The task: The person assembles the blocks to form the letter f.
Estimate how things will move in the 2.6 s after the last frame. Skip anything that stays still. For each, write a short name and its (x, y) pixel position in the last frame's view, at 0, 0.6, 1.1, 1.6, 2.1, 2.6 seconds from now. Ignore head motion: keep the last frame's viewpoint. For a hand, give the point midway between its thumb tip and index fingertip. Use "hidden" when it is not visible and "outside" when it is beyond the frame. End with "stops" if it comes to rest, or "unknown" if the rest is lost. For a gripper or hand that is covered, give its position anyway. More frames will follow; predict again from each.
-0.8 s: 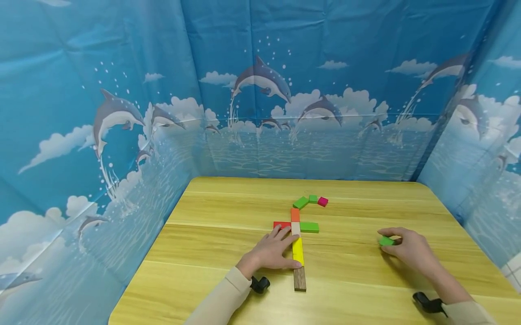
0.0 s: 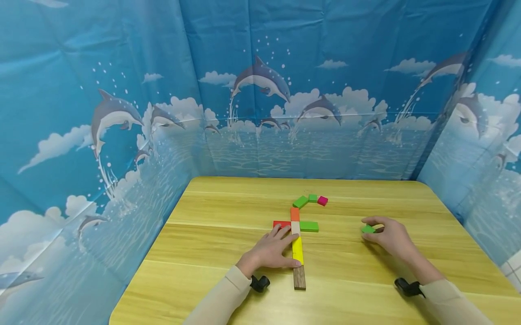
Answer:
small green wooden block: (367, 229) (353, 218) (343, 214) (337, 211) (332, 208) (330, 206)
right hand: (369, 227) (356, 216) (345, 213) (340, 209) (337, 207) (335, 205)

